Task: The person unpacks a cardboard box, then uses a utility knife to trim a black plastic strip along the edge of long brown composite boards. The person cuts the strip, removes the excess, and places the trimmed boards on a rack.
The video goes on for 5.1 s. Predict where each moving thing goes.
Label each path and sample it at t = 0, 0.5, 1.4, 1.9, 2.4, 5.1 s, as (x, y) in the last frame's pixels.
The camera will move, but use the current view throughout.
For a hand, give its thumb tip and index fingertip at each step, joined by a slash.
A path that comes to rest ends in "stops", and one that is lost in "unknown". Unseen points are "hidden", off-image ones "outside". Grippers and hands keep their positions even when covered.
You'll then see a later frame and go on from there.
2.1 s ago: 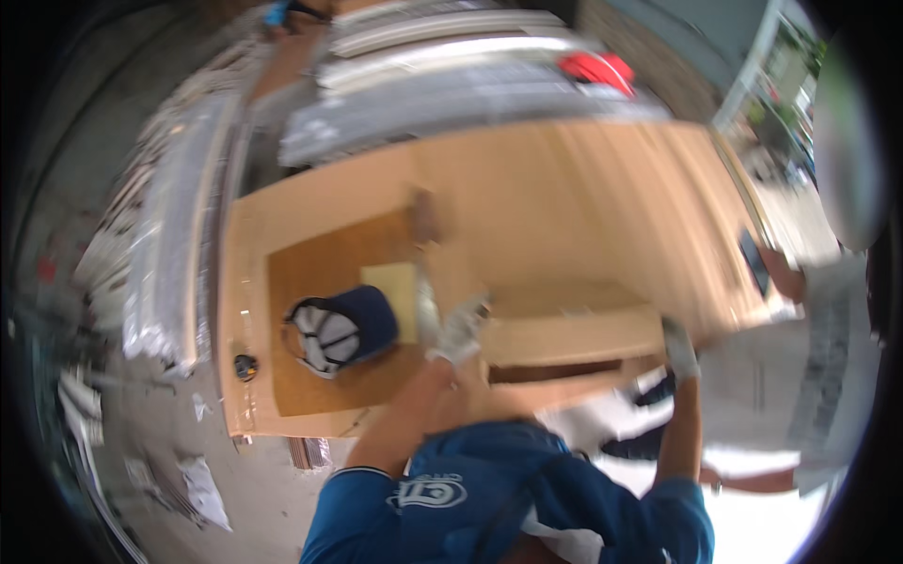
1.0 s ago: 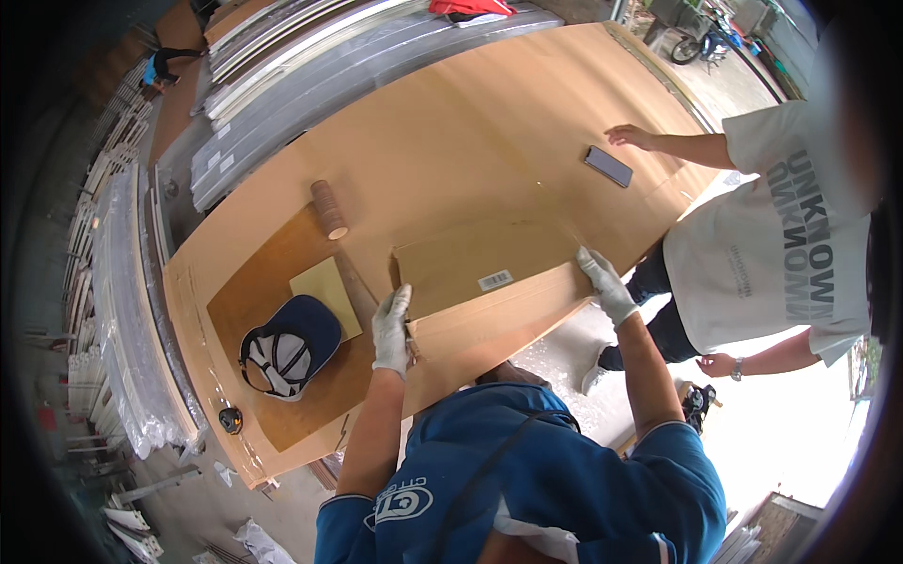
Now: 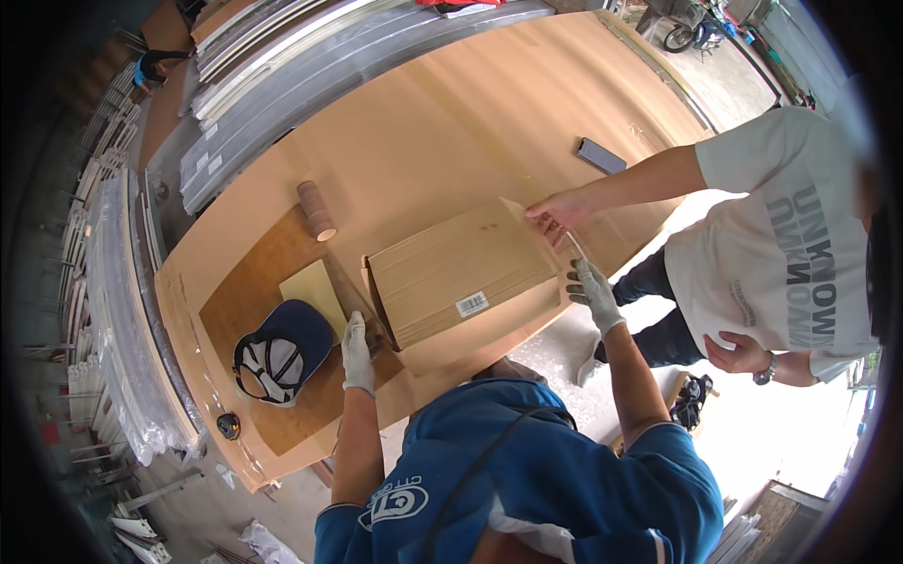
cardboard box with barcode label: (463, 282) (461, 274) (442, 305) (385, 330) (380, 344) (585, 238)
left hand: (352, 315)/(366, 317) (373, 306)/(395, 302) (355, 353)/(370, 340) (349, 375)/(339, 356) (328, 382)/(342, 368) (337, 456)/(345, 449)
right hand: (582, 261)/(572, 262) (569, 240)/(548, 242) (546, 250)/(549, 196) (470, 228)/(456, 198) (487, 266)/(457, 236) (443, 391)/(446, 382)

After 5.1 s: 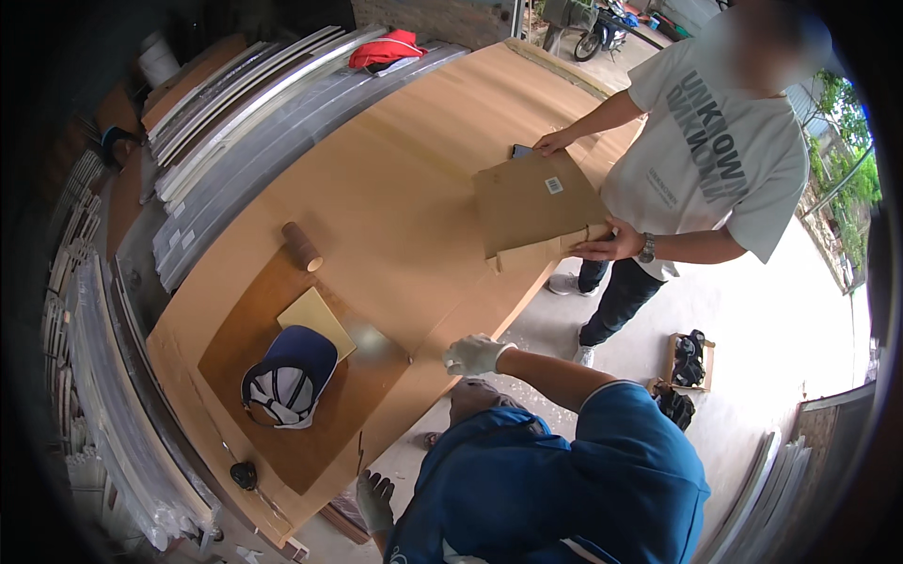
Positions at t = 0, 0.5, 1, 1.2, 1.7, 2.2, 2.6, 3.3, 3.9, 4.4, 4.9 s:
navy and white baseball cap: (288, 378) (288, 378) (288, 378) (288, 378) (288, 378) (307, 339) (185, 370) outside outside outside hidden
left hand: (361, 476)/(367, 472) (367, 446)/(373, 442) (378, 447)/(382, 444) (383, 441)/(388, 439) (454, 511)/(463, 508) outside (472, 563)/(479, 556) outside outside unknown
right hand: (451, 374)/(451, 369) (454, 346)/(454, 342) (449, 340)/(449, 338) (452, 340)/(453, 339) (367, 342)/(352, 315) (325, 310)/(305, 298) (217, 367)/(202, 351) outside outside outside unknown

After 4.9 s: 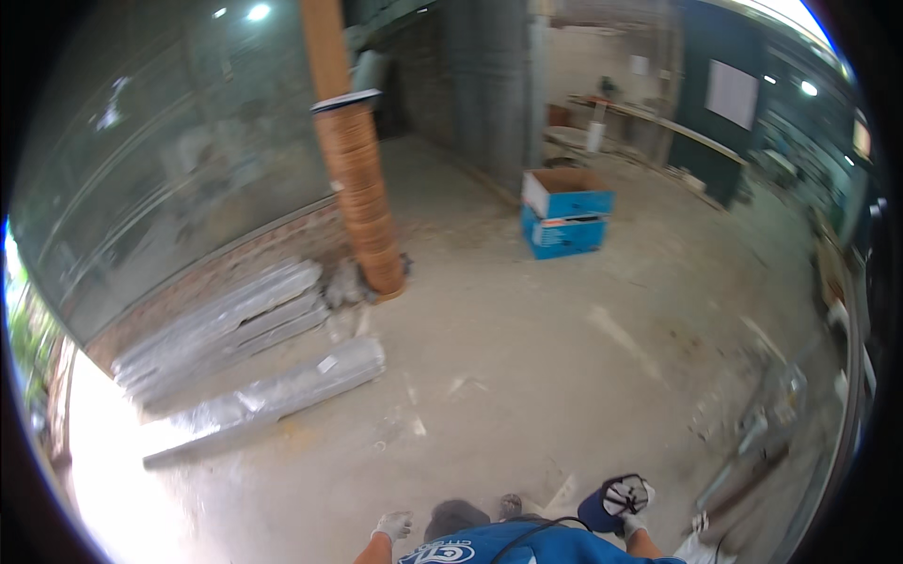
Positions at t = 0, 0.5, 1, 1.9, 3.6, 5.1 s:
navy and white baseball cap: (615, 503) (473, 214) (367, 82) (345, 87) hidden hidden
long brown composite board: (844, 414) (844, 414) (844, 414) (844, 414) (844, 414) (856, 340)
left hand: (407, 511)/(408, 516) (364, 416)/(369, 421) (364, 324)/(367, 328) (355, 246)/(356, 253) (736, 325)/(730, 330) (852, 324)/(847, 335)
right hand: (618, 509)/(622, 505) (488, 229)/(489, 224) (384, 87)/(382, 88) (428, 138)/(433, 140) (773, 402)/(769, 411) (854, 388)/(857, 390)

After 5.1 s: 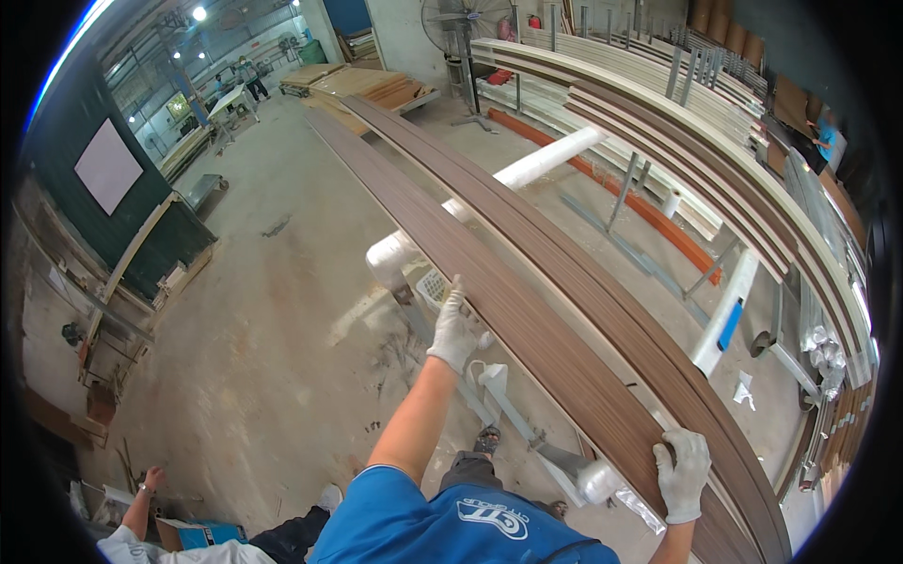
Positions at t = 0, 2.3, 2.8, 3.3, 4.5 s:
long brown composite board: (525, 324) (638, 410) (638, 410) (638, 410) (502, 258)
long black plastic strip: hidden (785, 365) (863, 309) (777, 355) (493, 290)
left hand: (458, 276)/(469, 279) (705, 373)/(702, 368) (735, 116)/(722, 113) (766, 372)/(784, 341) (454, 250)/(457, 267)

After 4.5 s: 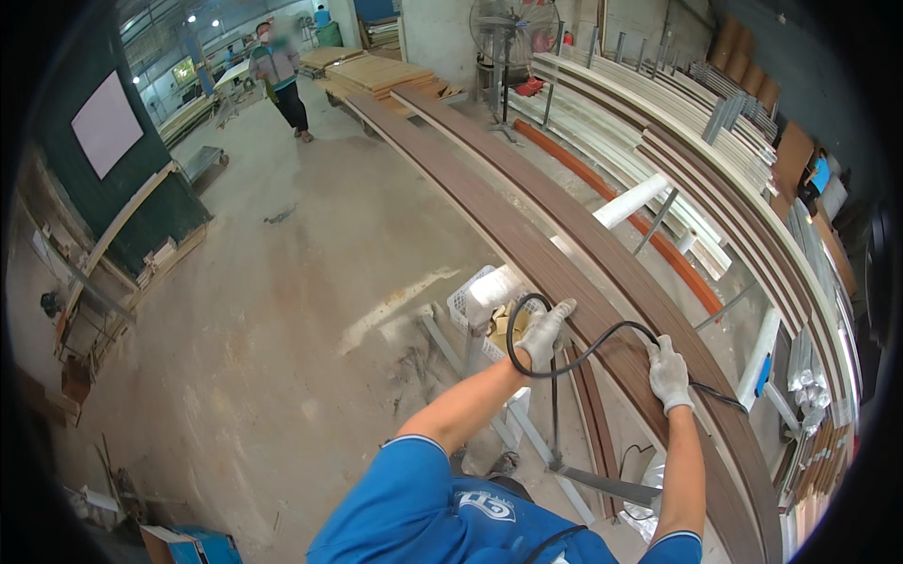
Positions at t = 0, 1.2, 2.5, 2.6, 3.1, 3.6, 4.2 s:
long brown composite board: (571, 296) (441, 177) stops
long black plastic strip: (600, 343) (404, 266) (422, 125) (421, 123) (404, 101) (393, 109) (402, 114)
left hand: (572, 300)/(569, 317) (377, 277)/(394, 272) (371, 87)/(370, 88) (373, 91)/(373, 92) (378, 99)/(383, 102) (381, 94)/(387, 102) (380, 94)/(384, 94)
right hand: (655, 348)/(660, 344) (403, 268)/(413, 253) (399, 115)/(404, 112) (401, 114)/(406, 113) (391, 107)/(394, 106) stops

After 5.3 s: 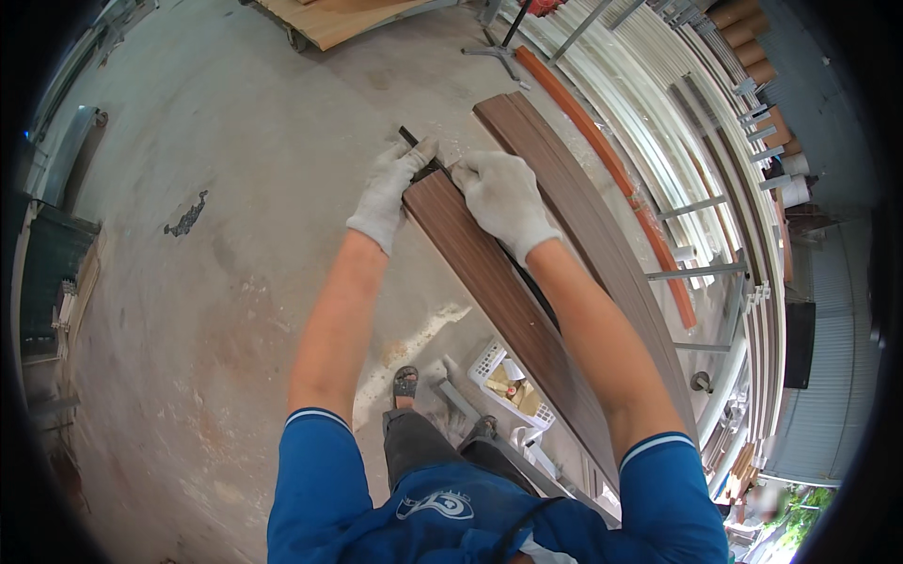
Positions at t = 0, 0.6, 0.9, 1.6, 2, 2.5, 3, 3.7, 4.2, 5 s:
long black plastic strip: (547, 313) (573, 341) (599, 377) (633, 433) (588, 380) stops
blue and black utility knife: hidden hidden hidden hidden (722, 484) (722, 484) (722, 484) (730, 500) (709, 529) (697, 537)
left hand: (431, 142)/(434, 148) (428, 135)/(426, 144) (427, 131)/(424, 144) (383, 127)/(405, 138) (395, 197)/(392, 182) (563, 515)/(553, 512) (608, 541)/(599, 542) (685, 538)/(706, 527) (696, 541)/(698, 531) (690, 544)/(686, 538)
right hand: (460, 173)/(462, 176) (478, 201)/(480, 202) (561, 315)/(558, 312) (476, 217)/(470, 214) (621, 507)/(613, 498) (555, 547)/(550, 540) (723, 494)/(728, 495) (730, 509)/(732, 499) (711, 539)/(728, 508) (713, 535)/(721, 515)

